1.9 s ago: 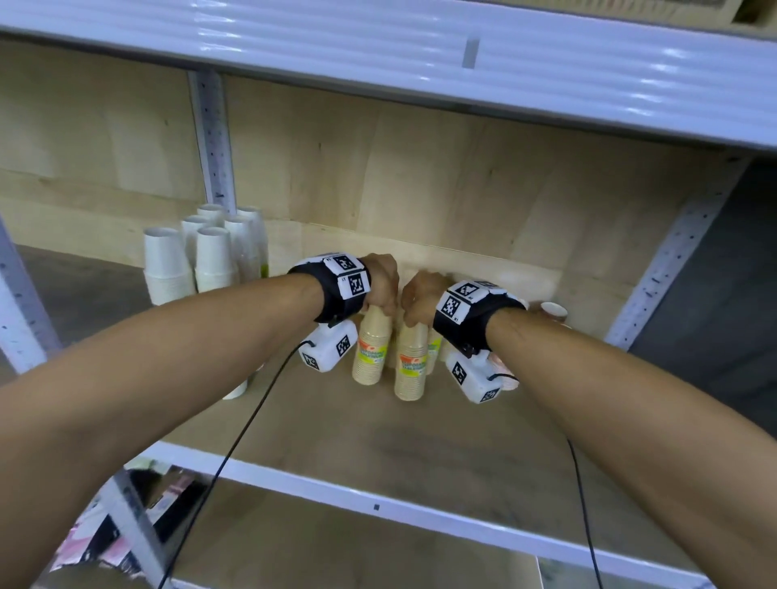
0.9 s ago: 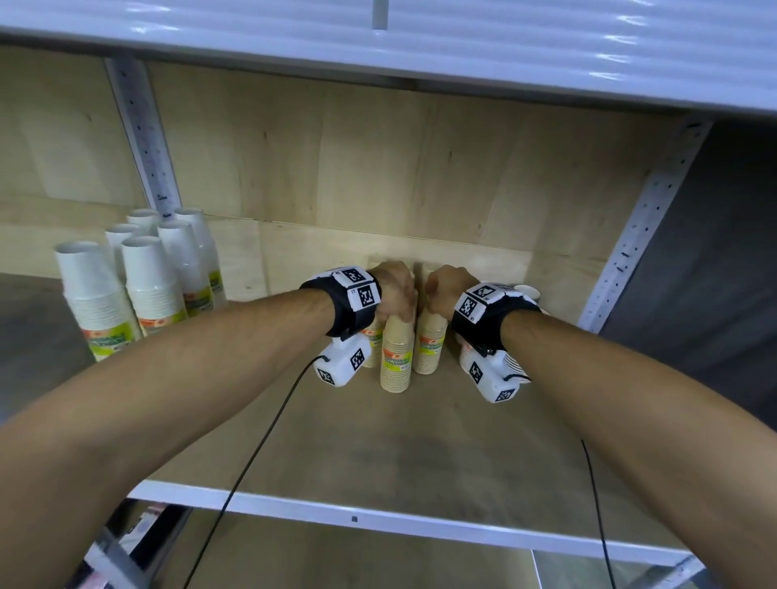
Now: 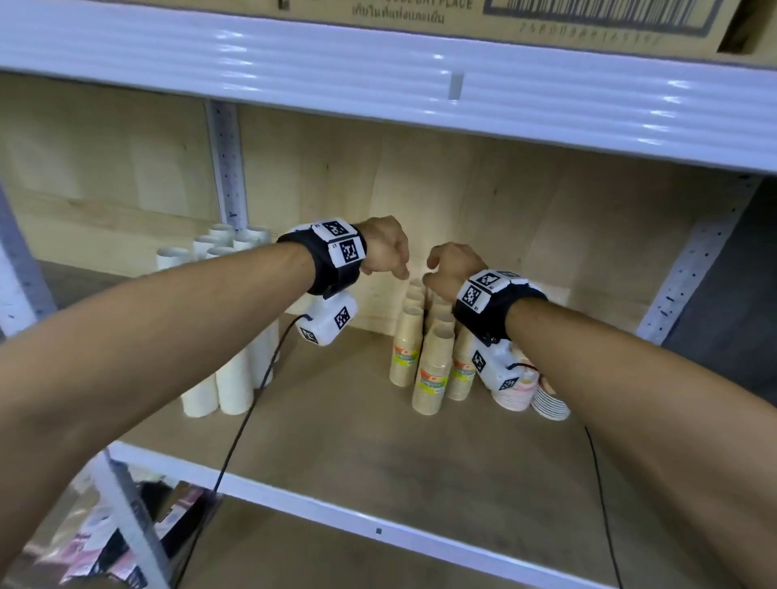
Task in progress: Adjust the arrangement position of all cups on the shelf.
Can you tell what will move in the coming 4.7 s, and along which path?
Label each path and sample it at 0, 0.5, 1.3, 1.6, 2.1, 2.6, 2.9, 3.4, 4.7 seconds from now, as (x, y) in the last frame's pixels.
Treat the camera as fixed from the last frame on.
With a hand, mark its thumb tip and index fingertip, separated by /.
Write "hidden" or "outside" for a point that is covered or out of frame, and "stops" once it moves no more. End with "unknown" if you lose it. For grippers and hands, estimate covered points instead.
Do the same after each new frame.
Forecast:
tall white cup stack: (194, 376) (194, 376) (156, 351) (165, 352) (269, 326) (326, 289) (331, 279) (332, 279) (325, 298)
tall white cup stack: (234, 374) (234, 374) (187, 350) (192, 353) (299, 324) (351, 284) (355, 279) (355, 278) (343, 315)
left hand: (410, 273)/(405, 263) (250, 214)/(245, 206) (186, 271)/(180, 250) (191, 270)/(192, 247) (288, 244)/(289, 234) (338, 237)/(341, 223) (340, 230)/(343, 216) (338, 224)/(343, 211) (274, 203)/(274, 196)
right hand: (426, 276)/(429, 266) (262, 230)/(283, 242) (202, 267)/(214, 244) (209, 268)/(216, 244) (298, 251)/(314, 239) (357, 242)/(368, 226) (361, 239)/(373, 227) (356, 230)/(366, 218) (284, 217)/(294, 209)

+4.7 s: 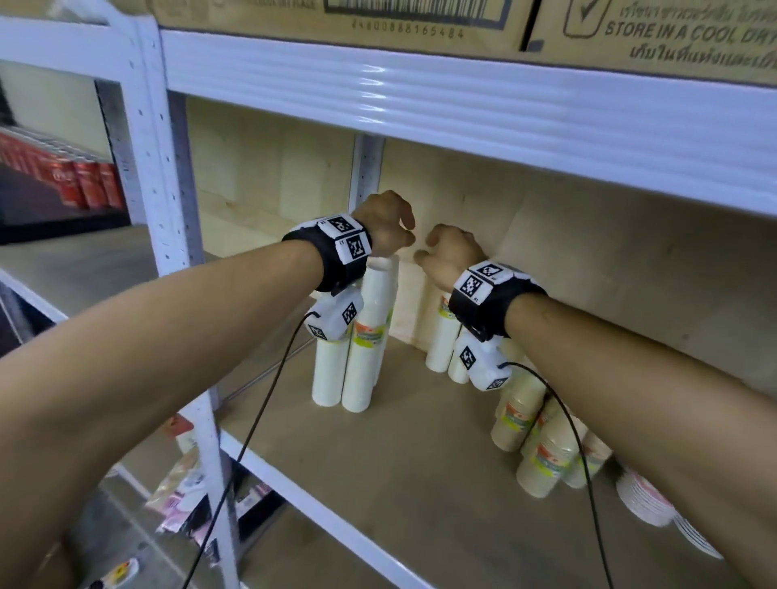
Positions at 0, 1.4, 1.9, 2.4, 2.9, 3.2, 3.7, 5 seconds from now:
tall white cup stack: (329, 361) (373, 345) (425, 337) (439, 327) (441, 324) (441, 321) (431, 329) (431, 329)
tall white cup stack: (365, 338) (402, 355) (458, 344) (468, 330) (466, 325) (464, 321) (424, 340) (424, 340)
tall white cup stack: (341, 347) (341, 347) (341, 347) (341, 347) (341, 347) (341, 347) (341, 347) (359, 329)
left hand: (414, 234)/(413, 226) (408, 273)/(400, 259) (455, 273)/(453, 259) (462, 270)/(465, 257) (471, 270)/(470, 253) (470, 260)/(467, 242) (417, 215)/(412, 203) (377, 258)/(382, 247)
right hand: (420, 249)/(429, 241) (413, 277)/(425, 266) (471, 278)/(485, 265) (479, 281)/(496, 269) (478, 278)/(493, 267) (474, 271)/(494, 259) (422, 235)/(439, 219) (391, 269)/(404, 254)

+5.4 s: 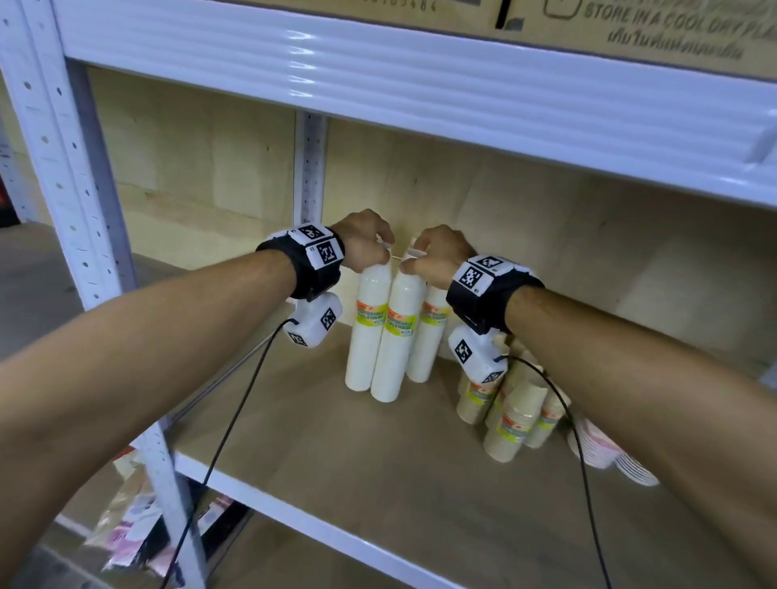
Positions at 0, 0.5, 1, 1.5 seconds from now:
tall white cup stack: (368, 325) (397, 328) stops
tall white cup stack: (397, 335) (426, 337) stops
left hand: (387, 254)/(392, 243) (416, 263)/(422, 251) (416, 268)/(425, 253) (429, 255)/(429, 230)
right hand: (402, 266)/(414, 254) (433, 274)/(439, 259) (435, 275)/(437, 254) (431, 258)/(451, 244)

